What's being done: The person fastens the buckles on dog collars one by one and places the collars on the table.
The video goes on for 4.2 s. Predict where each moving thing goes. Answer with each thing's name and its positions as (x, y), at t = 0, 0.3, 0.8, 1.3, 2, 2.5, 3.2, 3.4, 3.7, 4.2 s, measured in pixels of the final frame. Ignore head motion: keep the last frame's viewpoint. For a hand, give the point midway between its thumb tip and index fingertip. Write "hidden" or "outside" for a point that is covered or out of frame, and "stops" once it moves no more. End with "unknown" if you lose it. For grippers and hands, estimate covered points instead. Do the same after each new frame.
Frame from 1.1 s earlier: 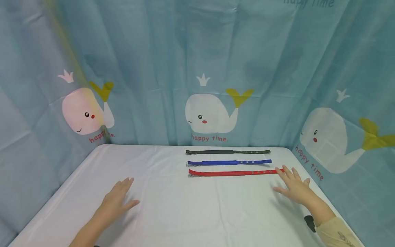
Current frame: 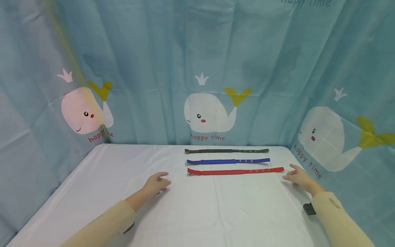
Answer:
red dog collar: (235, 172) (235, 172) (235, 172) (234, 173) (233, 173) (232, 178) (228, 180) (226, 183) (224, 183) (222, 185)
left hand: (164, 179) (177, 175) (184, 175) (186, 175) (188, 169) (188, 166) (182, 163) (181, 162) (179, 164) (176, 165)
right hand: (285, 172) (283, 173) (279, 172) (274, 168) (263, 166) (259, 165) (251, 160) (251, 158) (250, 156) (245, 157)

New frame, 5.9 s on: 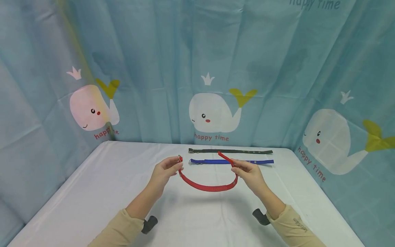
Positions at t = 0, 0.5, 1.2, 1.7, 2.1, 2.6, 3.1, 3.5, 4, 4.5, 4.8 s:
red dog collar: (218, 189) (216, 190) (213, 192) (211, 194) (209, 196) (208, 197) (204, 193) (201, 193) (199, 194) (198, 195) (198, 199)
left hand: (177, 162) (182, 164) (188, 166) (191, 168) (193, 169) (196, 169) (192, 166) (195, 168) (194, 168) (197, 171) (199, 174)
right hand: (228, 166) (221, 167) (214, 170) (210, 172) (209, 173) (205, 174) (207, 178) (204, 177) (204, 180) (205, 175) (207, 163)

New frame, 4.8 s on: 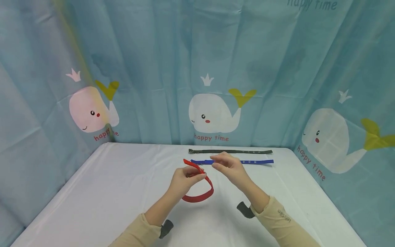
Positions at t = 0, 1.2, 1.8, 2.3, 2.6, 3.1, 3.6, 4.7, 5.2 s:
red dog collar: (199, 199) (196, 203) (196, 197) (198, 193) (197, 200) (197, 204) (192, 192) (194, 197) (194, 181)
left hand: (200, 174) (197, 178) (196, 177) (201, 178) (202, 181) (203, 184) (196, 179) stops
right hand: (207, 164) (207, 158) (211, 159) (207, 158) (207, 159) (208, 160) (211, 167) (205, 163) (204, 176)

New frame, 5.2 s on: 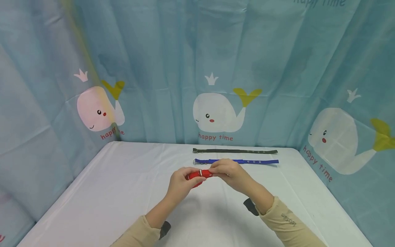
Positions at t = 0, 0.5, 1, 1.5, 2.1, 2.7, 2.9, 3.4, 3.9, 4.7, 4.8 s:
red dog collar: (197, 180) (198, 177) (195, 178) (192, 192) (192, 206) (192, 205) (191, 202) stops
right hand: (207, 176) (205, 179) (204, 177) (204, 178) (205, 177) (206, 174) (204, 177) (202, 177) (200, 178) (196, 169) (193, 172)

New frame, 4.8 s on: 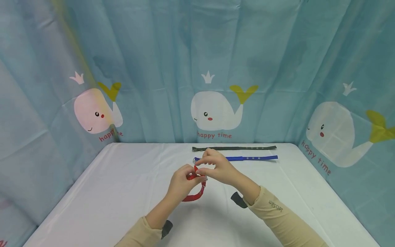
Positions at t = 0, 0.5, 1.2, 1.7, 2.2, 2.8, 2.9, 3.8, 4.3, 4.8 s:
red dog collar: (193, 198) (195, 200) (198, 202) (193, 194) (193, 192) (193, 193) (193, 193) (199, 192) (195, 192) (193, 191)
left hand: (198, 179) (197, 174) (198, 177) (196, 175) (193, 176) (193, 177) (194, 176) (195, 177) (192, 172) (191, 172)
right hand: (192, 170) (203, 159) (201, 160) (204, 162) (203, 165) (200, 167) (200, 168) (201, 169) (203, 166) (202, 170)

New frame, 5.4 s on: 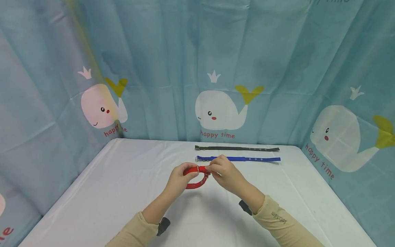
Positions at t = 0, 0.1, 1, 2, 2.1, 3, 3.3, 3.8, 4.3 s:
red dog collar: (195, 186) (195, 185) (194, 194) (186, 185) (185, 184) (179, 169) (177, 164) (175, 159) (175, 157)
left hand: (194, 171) (194, 171) (192, 171) (173, 164) (171, 164) (164, 171) (162, 169) (161, 164) (161, 161)
right hand: (204, 173) (203, 173) (199, 171) (195, 189) (194, 188) (186, 173) (184, 167) (183, 161) (182, 161)

